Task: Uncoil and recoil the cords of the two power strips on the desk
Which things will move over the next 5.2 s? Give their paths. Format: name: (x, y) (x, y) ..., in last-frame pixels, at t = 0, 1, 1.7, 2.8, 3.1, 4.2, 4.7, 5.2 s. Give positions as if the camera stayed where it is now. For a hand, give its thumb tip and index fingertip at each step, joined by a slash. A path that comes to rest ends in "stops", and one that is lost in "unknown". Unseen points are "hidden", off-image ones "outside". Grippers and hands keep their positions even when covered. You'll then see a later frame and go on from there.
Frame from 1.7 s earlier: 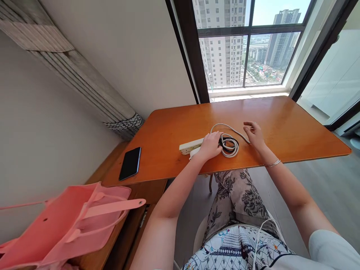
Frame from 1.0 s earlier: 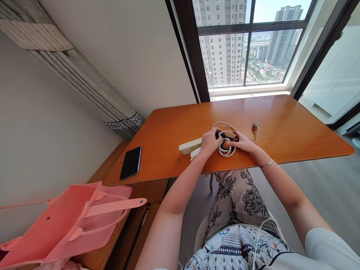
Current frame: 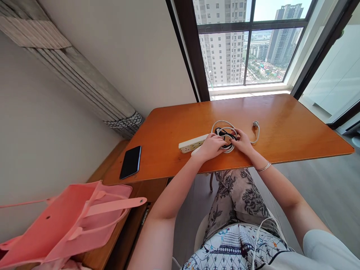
cream power strip with black cord: (192, 144) (193, 142) (194, 142) (190, 144) (190, 143) (196, 141) (192, 143) (184, 141)
white power strip with grey cord: (196, 151) (201, 147) (201, 147) (207, 144) (208, 144) (202, 149) (216, 145) (206, 138)
left hand: (224, 150)/(228, 147) (227, 140)/(230, 140) (233, 137)/(231, 138) (215, 125)/(215, 122) (217, 125)/(216, 122) (244, 144)/(248, 140) (222, 148)/(219, 137) (210, 138)/(210, 135)
right hand: (230, 140)/(229, 131) (232, 138)/(234, 124) (231, 139)/(228, 137) (226, 144)/(222, 134) (227, 140)/(228, 128) unknown

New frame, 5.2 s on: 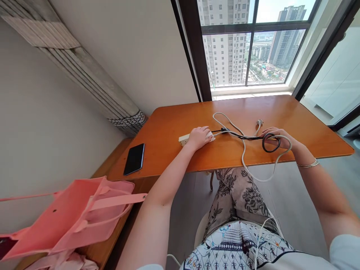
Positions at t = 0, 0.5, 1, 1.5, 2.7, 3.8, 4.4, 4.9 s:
white power strip with grey cord: (208, 137) (208, 136) (209, 136) (208, 136) (211, 150) stops
right hand: (263, 141)/(263, 141) (271, 116)/(263, 115) (257, 157)/(254, 134) (261, 144)/(259, 146) (261, 143)/(258, 136) (282, 141)/(278, 140) (283, 124)/(282, 124) (282, 113)/(282, 117)

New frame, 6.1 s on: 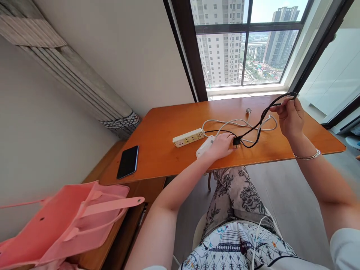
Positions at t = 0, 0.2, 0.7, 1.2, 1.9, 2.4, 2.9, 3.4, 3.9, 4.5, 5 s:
cream power strip with black cord: (188, 137) (188, 137) (188, 137) (188, 137) (188, 137) (188, 137) (187, 138) (176, 140) (186, 138) stops
left hand: (234, 148)/(236, 138) (239, 148)/(239, 143) (235, 141)/(238, 135) (237, 139)/(240, 138) (248, 154)/(250, 156) (250, 160)/(249, 165) (225, 145)/(227, 148) (182, 100)/(185, 114) (211, 101)/(214, 114) (225, 116)/(227, 113) (212, 147)/(214, 140)
right hand: (290, 98)/(283, 106) (286, 97)/(280, 106) (283, 97)/(279, 106) (274, 105)/(273, 111) (263, 126)/(254, 123) (271, 95)/(272, 102) (264, 108)/(265, 111) (261, 121)/(267, 116) (226, 138)/(225, 133) (227, 122)/(230, 129) (247, 103)/(243, 115)

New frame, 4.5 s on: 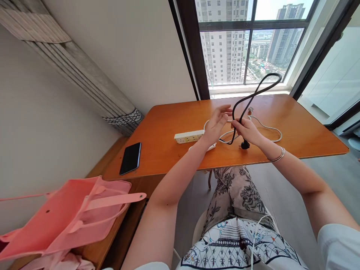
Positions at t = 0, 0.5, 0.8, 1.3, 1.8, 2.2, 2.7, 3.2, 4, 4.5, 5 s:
cream power strip with black cord: (190, 137) (190, 137) (192, 137) (194, 136) (196, 134) (204, 136) (194, 134) (193, 131) (233, 137) (231, 135) (218, 138)
white power strip with grey cord: (209, 146) (206, 144) (208, 145) (209, 146) (209, 145) (191, 119) (197, 125) stops
left hand: (228, 114)/(229, 112) (213, 146)/(216, 139) (215, 146)/(217, 138) (216, 149)/(217, 142) (214, 148)/(218, 139) (202, 126)/(209, 123) (222, 141)/(221, 140) (214, 126)/(214, 128) (188, 114)/(187, 115) (253, 139)/(252, 135) (225, 130)/(225, 122)
right hand: (229, 121)/(232, 128) (250, 102)/(246, 115) (252, 105)/(247, 116) (255, 106)/(250, 115) (265, 108)/(258, 117) (261, 119)/(255, 126) (261, 121)/(254, 126) (295, 87)/(277, 98) (343, 44)/(305, 67) (286, 39)/(270, 62) (300, 83)/(294, 83)

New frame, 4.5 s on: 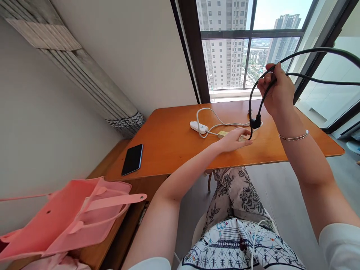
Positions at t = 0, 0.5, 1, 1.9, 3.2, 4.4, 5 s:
cream power strip with black cord: (231, 137) (218, 140) (151, 141) (202, 147) (223, 150) stops
left hand: (252, 140)/(251, 137) (225, 131)/(225, 124) (137, 122)/(143, 120) (201, 134)/(206, 132) (232, 115)/(234, 122) (231, 110)/(229, 125) (232, 110)/(225, 125)
right hand: (279, 50)/(266, 69) (295, 88)/(289, 88) (311, 113)/(311, 116) (239, 115)/(240, 123) (232, 146)/(229, 145) (240, 121)/(238, 112) (242, 113)/(241, 117)

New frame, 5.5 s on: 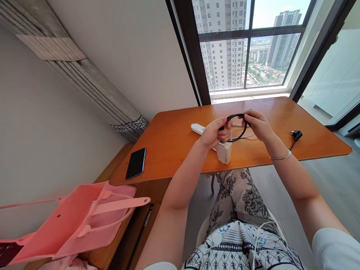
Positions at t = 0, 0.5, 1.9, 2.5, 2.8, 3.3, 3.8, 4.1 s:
left hand: (229, 114)/(225, 126) (223, 114)/(218, 125) (217, 107)/(236, 113) (230, 113)/(241, 124) (238, 121)/(242, 129) (233, 118)/(226, 132) (224, 113)/(220, 127) (220, 111)/(217, 126)
right hand: (242, 116)/(240, 120) (240, 125)/(233, 119) (225, 130)/(223, 129) (223, 130)/(223, 120) (238, 128)/(231, 116) (241, 115)/(240, 119) (244, 128)/(237, 129) (237, 140)/(236, 132)

